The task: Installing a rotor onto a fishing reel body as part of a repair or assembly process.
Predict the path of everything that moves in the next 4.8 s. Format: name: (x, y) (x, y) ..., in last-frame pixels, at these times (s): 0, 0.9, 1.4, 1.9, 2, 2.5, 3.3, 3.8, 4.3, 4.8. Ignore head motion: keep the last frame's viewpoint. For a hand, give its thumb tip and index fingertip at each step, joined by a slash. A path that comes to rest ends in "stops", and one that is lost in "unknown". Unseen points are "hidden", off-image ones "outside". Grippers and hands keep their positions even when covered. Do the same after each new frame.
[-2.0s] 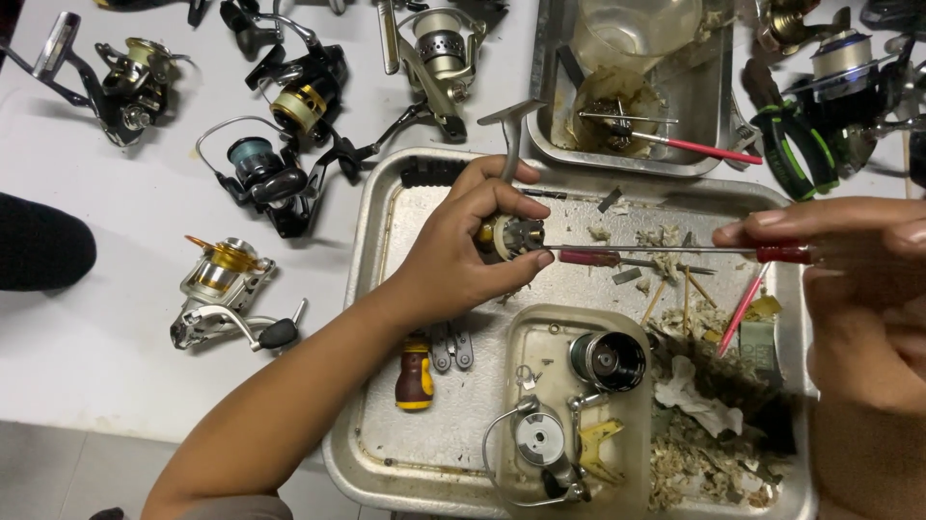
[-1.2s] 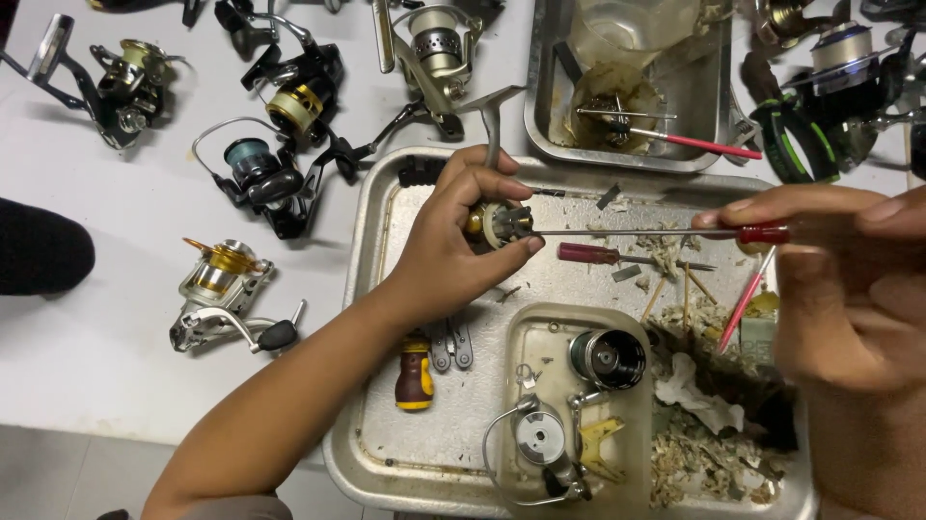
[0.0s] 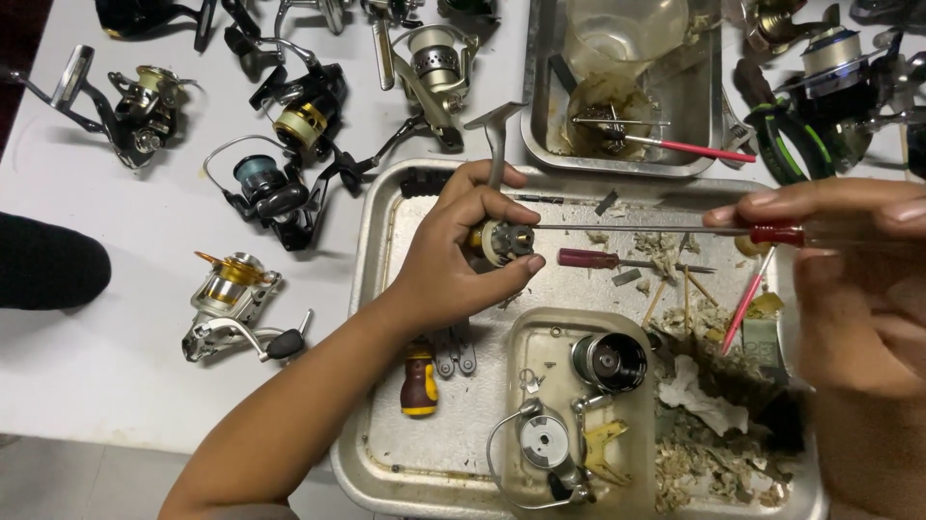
silver fishing reel body: (496, 240) (505, 260) (502, 257) (490, 221) (494, 219) (481, 209) (508, 192) (543, 221) (553, 242) (598, 216)
long screwdriver with red and clear handle: (742, 231) (744, 259) (742, 254) outside outside (780, 375) (752, 435) (739, 458) stops
left hand: (537, 263)/(531, 225) (539, 284)/(537, 254) (537, 279)/(533, 250) (521, 246)/(522, 194) (513, 233)/(518, 186) (476, 203)/(494, 161) (510, 174)/(525, 131) (539, 180)/(575, 157) (551, 187)/(565, 139) (543, 194)/(550, 130)
right hand: (827, 247)/(875, 216) (809, 361)/(888, 265) (781, 289)/(883, 249) unknown

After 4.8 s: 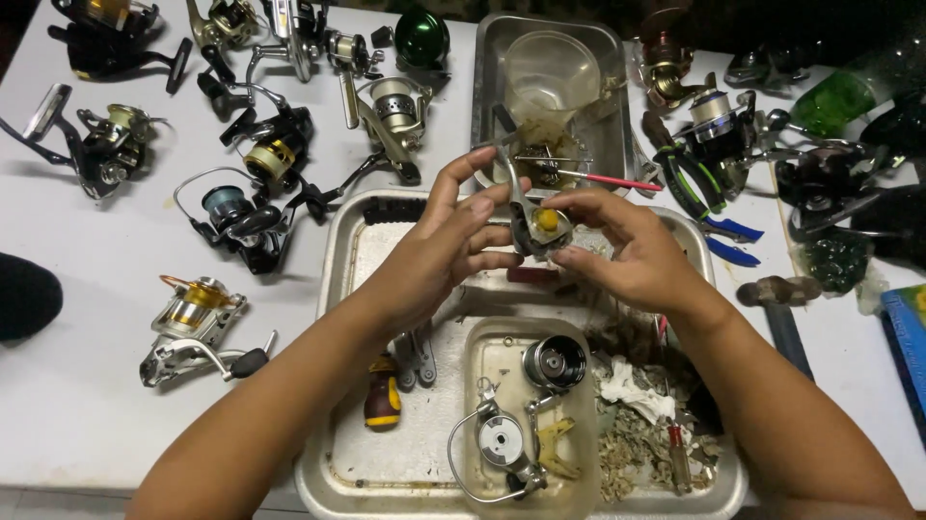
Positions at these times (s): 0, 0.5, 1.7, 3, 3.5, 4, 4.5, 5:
silver fishing reel body: (538, 225) (523, 224) (508, 247) (512, 251) (514, 254) (514, 253) (515, 258) (518, 263)
left hand: (492, 203)/(497, 158) (525, 264)/(511, 181) (514, 283)/(516, 221) (513, 287)/(519, 225) (514, 290)/(520, 228) (516, 291)/(521, 228) (516, 292)/(521, 230) (519, 300)/(526, 236)
right hand: (554, 261)/(544, 210) (533, 260)/(530, 208) (537, 259)/(529, 234) (530, 273)/(536, 241) (533, 275)/(538, 245) (533, 270)/(537, 242) (533, 276)/(537, 239) (531, 280)/(548, 248)

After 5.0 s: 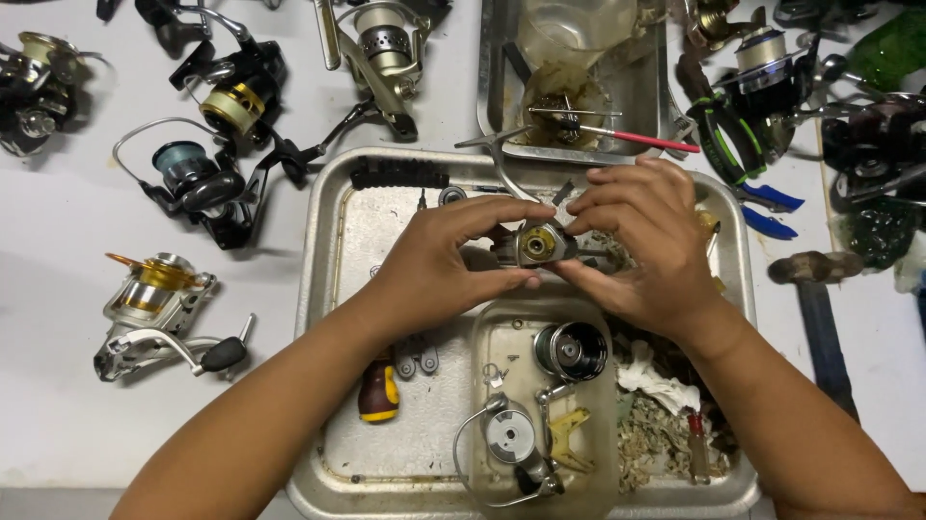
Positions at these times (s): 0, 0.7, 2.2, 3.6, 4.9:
silver fishing reel body: (538, 244) (538, 241) (562, 265) (602, 295) (594, 293)
left hand: (539, 289)/(551, 213) (537, 283)/(544, 208) (516, 228)/(547, 220) (552, 284)/(547, 279) (547, 281)/(551, 276)
right hand: (551, 262)/(574, 225) (555, 272)/(572, 221) (594, 215)/(579, 218) (628, 186)/(574, 208) (624, 183)/(568, 200)

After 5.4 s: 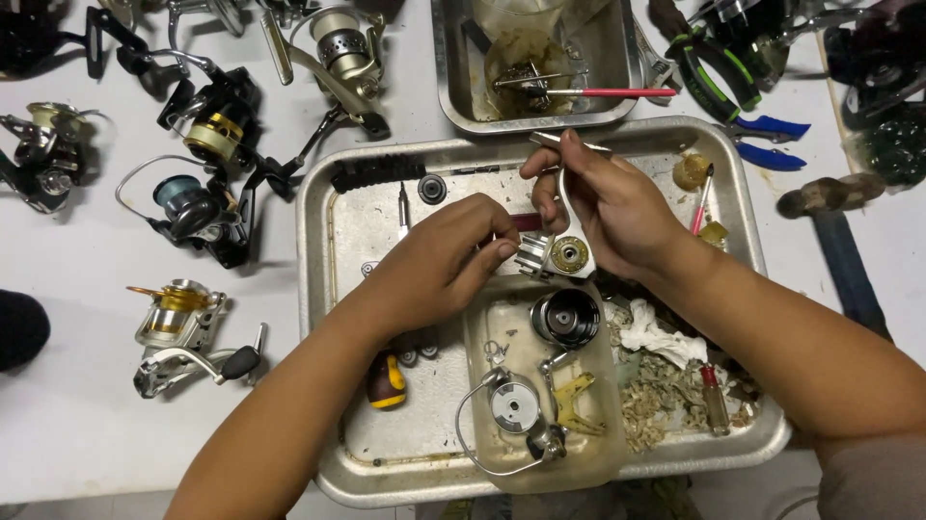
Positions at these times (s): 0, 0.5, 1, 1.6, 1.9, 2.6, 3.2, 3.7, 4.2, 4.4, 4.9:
silver fishing reel body: (563, 250) (559, 243) (553, 240) (548, 251) (550, 251) (552, 250) (559, 233) (529, 213) (471, 197) (471, 205) (476, 222)
left hand: (513, 243)/(513, 246) (506, 233)/(510, 240) (502, 226)/(503, 243) (497, 229)/(499, 251) (496, 229)/(499, 253) (501, 230)/(502, 257) (479, 227)/(491, 186) (539, 269)/(512, 192) (486, 218)/(480, 154) (486, 220)/(482, 149) (486, 227)/(501, 173)
right hand: (574, 136)/(526, 167) (572, 130)/(530, 165) (569, 134)/(528, 169) (563, 143)/(525, 175) (564, 141)/(526, 174) (566, 141)/(525, 175) (590, 123)/(542, 153) (584, 156)/(564, 158) (532, 198)/(524, 167) (528, 206)/(520, 186) (520, 224)/(522, 219)

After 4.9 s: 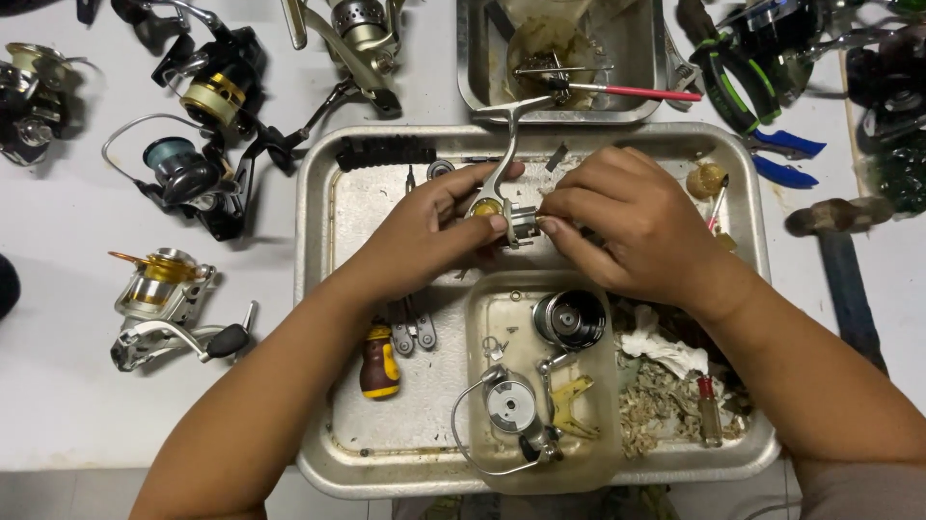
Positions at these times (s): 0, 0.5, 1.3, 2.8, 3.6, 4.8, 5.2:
silver fishing reel body: (493, 214) (503, 214) (485, 209) (493, 223) (493, 222) (501, 213) (525, 203)
left hand: (505, 220)/(522, 165) (503, 210)/(519, 163) (518, 230)/(507, 208) (519, 243)/(520, 217) (520, 247)/(521, 220) (521, 265)/(520, 188) (507, 240)/(516, 169)
right hand: (540, 220)/(543, 215) (542, 223)/(545, 220) (532, 229)/(532, 215) (534, 220)/(536, 225) (535, 222)/(535, 230) (552, 210)/(550, 229) (580, 197)/(574, 220)

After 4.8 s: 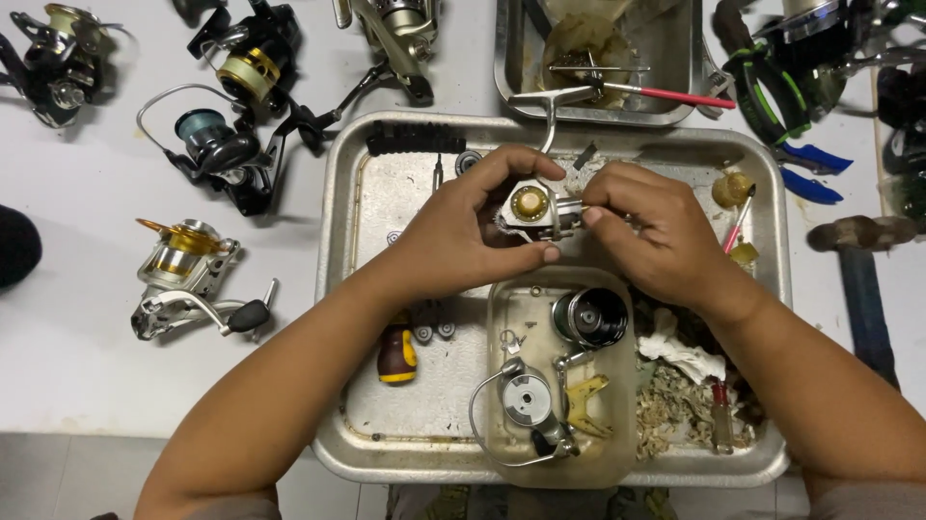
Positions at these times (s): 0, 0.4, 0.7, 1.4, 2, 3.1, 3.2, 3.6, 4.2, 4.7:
silver fishing reel body: (534, 205) (556, 198) (557, 196) (542, 188) (547, 184) (548, 192) (551, 195) (550, 200) (548, 207) (550, 209)
left hand: (552, 258)/(557, 181) (537, 233)/(554, 162) (555, 228)/(562, 155) (547, 225)/(543, 147) (548, 230)/(539, 143) (540, 218)/(542, 156) (541, 218)/(543, 159) (537, 221)/(547, 167) stops
right hand: (584, 206)/(579, 225) (610, 196)/(602, 218) (611, 196)/(610, 224) (595, 183)/(592, 180) (595, 184)/(595, 180) (597, 195)/(594, 185) (598, 197)/(596, 185) (601, 196)/(592, 194) (597, 198)/(588, 198) (601, 200)/(588, 207)

